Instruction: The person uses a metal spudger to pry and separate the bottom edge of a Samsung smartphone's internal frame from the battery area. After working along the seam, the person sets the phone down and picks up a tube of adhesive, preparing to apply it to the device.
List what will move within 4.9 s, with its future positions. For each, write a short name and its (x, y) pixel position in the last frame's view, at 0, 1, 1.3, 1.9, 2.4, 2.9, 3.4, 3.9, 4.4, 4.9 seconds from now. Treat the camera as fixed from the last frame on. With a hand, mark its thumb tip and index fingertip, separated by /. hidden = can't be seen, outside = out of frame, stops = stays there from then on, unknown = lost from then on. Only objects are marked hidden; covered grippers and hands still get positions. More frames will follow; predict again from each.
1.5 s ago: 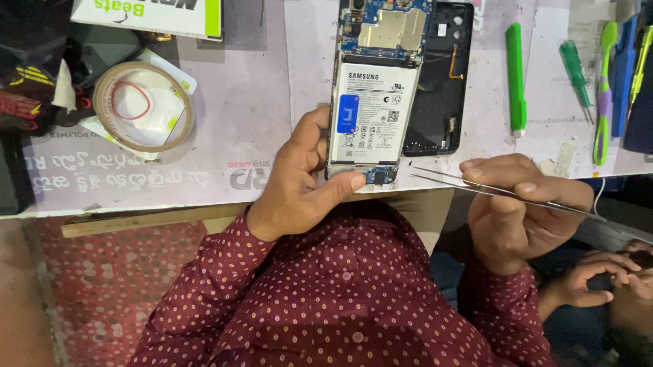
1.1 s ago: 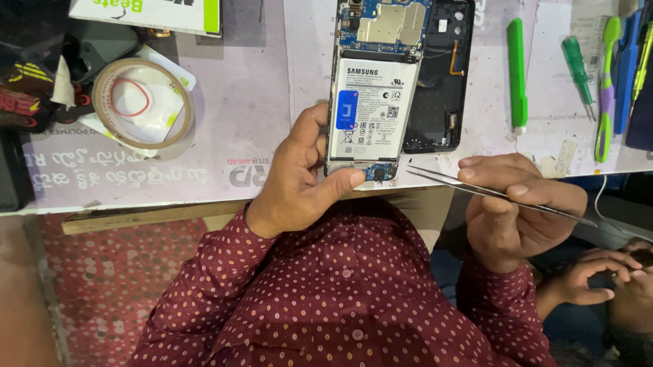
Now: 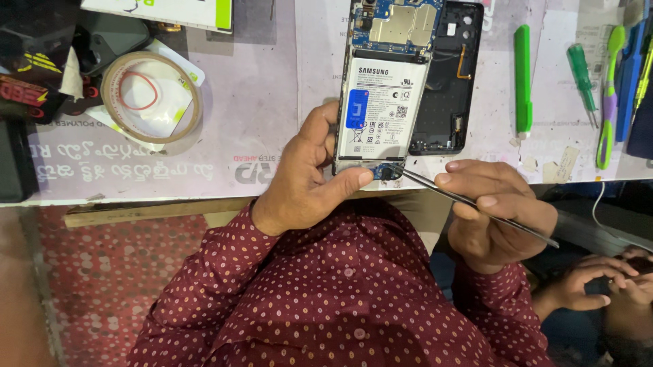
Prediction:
long metal tweezers: (480, 207) (481, 207) (483, 207) (481, 204) (506, 167) (449, 178) (442, 177) (446, 177) stops
left hand: (367, 174)/(362, 105) (370, 175)/(362, 103) (369, 174)/(361, 104) (369, 174)/(361, 106) (367, 172)/(358, 107) (372, 178)/(361, 111) (374, 160)/(353, 105) (377, 166)/(357, 108) stops
right hand: (464, 202)/(495, 194) (465, 199)/(496, 194) (465, 197)/(495, 194) (466, 198)/(496, 194) (488, 159)/(491, 148) (404, 176)/(424, 143) (402, 177)/(418, 152) (408, 172)/(419, 157) stops

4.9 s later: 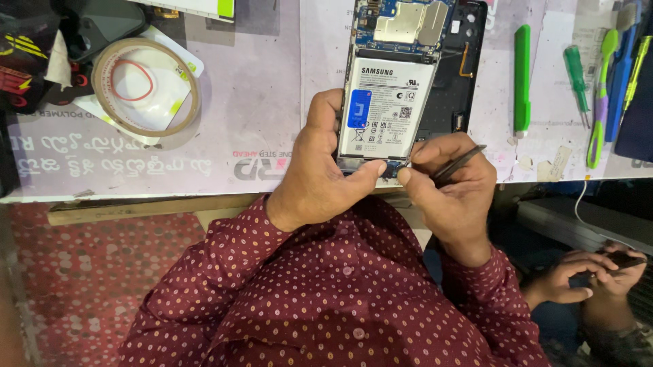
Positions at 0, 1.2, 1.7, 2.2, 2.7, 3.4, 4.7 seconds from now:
long metal tweezers: (447, 171) (444, 194) (444, 201) (460, 186) (455, 170) (452, 171) (452, 177)
right hand: (409, 172)/(423, 156) (397, 181)/(399, 163) (394, 180)/(399, 170) (415, 177)/(426, 159) (412, 168)/(423, 153) (409, 161)/(419, 151) (411, 167)/(418, 159)

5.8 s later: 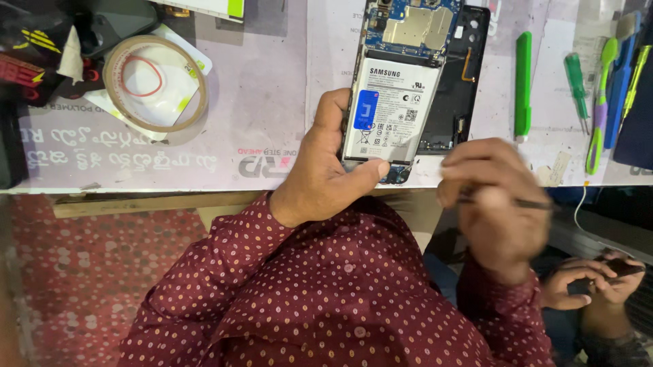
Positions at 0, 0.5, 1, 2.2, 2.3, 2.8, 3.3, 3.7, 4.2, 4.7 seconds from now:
long metal tweezers: (480, 201) (487, 196) (484, 212) (489, 212) (488, 212) (488, 212) (492, 215) (487, 219) (489, 222) (487, 215)
right hand: (497, 188)/(456, 176) (493, 204)/(505, 192) (459, 204)/(485, 197) (465, 207)/(490, 197) (466, 207)/(489, 197) (464, 204)/(486, 196) (471, 207)/(504, 204) (467, 213)/(492, 208) (470, 213)/(492, 210) (467, 211)/(494, 204)

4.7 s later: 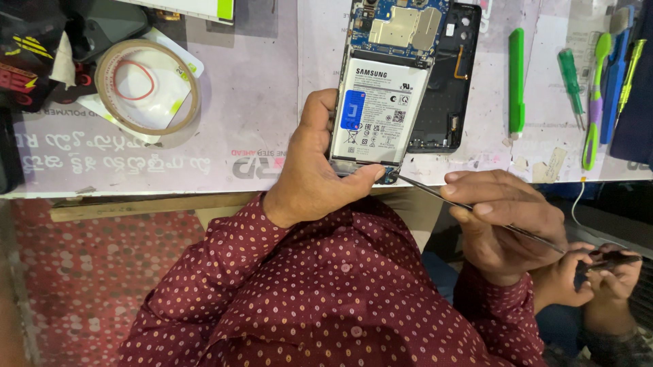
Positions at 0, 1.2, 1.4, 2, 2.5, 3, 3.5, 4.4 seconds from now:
opened Samsung smartphone with exposed battery: (385, 86) (395, 77) (391, 76) (394, 80) (395, 77) (399, 80) stops
long metal tweezers: (481, 213) (434, 174) (429, 176) (430, 171) stops
left hand: (377, 169)/(356, 101) (371, 161)/(358, 81) (373, 159)/(358, 89) stops
right hand: (461, 210)/(487, 203) (400, 172)/(405, 158) (393, 170)/(402, 157) (402, 163)/(402, 157) (396, 165)/(400, 156) (394, 164)/(398, 156) (394, 163)/(398, 157) (401, 161)/(402, 155)

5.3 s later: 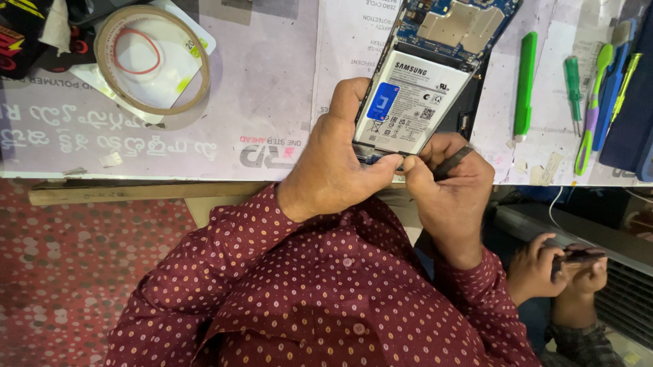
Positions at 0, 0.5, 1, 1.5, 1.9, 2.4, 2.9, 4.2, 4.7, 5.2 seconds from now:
opened Samsung smartphone with exposed battery: (425, 80) (419, 72) (414, 70) (415, 69) (413, 69) (414, 69) (416, 70) (415, 71) (411, 69) (412, 65)
long metal tweezers: (440, 171) (497, 193) (485, 173) (486, 166) (488, 169) (484, 168) (489, 175) (490, 188) (489, 165) (450, 159)
left hand: (396, 157)/(379, 90) (394, 156)/(380, 86) (395, 159)/(381, 89) (395, 156)/(380, 88) (395, 156)/(380, 88) (394, 156)/(379, 88) (395, 157)/(379, 87) (399, 161)/(378, 79) stops
right hand: (411, 156)/(414, 155) (560, 190)/(493, 179) (494, 178)/(503, 166) (489, 167)/(498, 159) (493, 172)/(502, 164) (487, 171)/(498, 164) (483, 174)/(500, 172) (486, 185)/(508, 186) (470, 147)/(469, 141) (416, 153)/(419, 136)

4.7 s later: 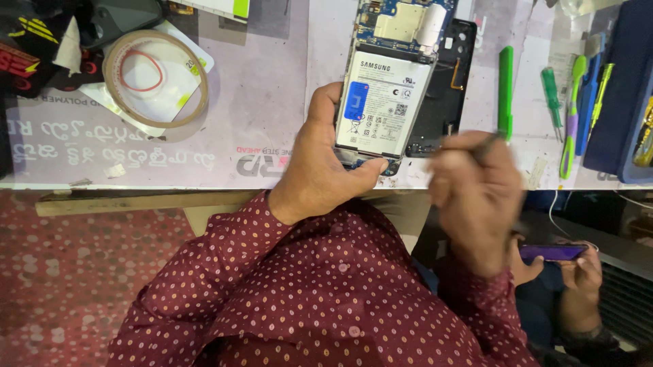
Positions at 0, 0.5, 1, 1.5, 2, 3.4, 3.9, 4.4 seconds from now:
long metal tweezers: (467, 163) (432, 160) (435, 163) (435, 163) (433, 163) (465, 201) (469, 208) (454, 211)
left hand: (380, 162)/(358, 88) (381, 159)/(358, 86) (366, 154)/(359, 94) (370, 157)/(361, 89) (374, 155)/(357, 90) (372, 152)/(352, 92) (373, 152)/(354, 94) (365, 147)/(361, 95)
right hand: (448, 147)/(448, 142) (399, 155)/(402, 140) (401, 153)/(405, 139) (401, 155)/(405, 139) (398, 155)/(404, 138) (458, 204)/(477, 195) (467, 217)/(482, 197) (442, 200)/(460, 206)

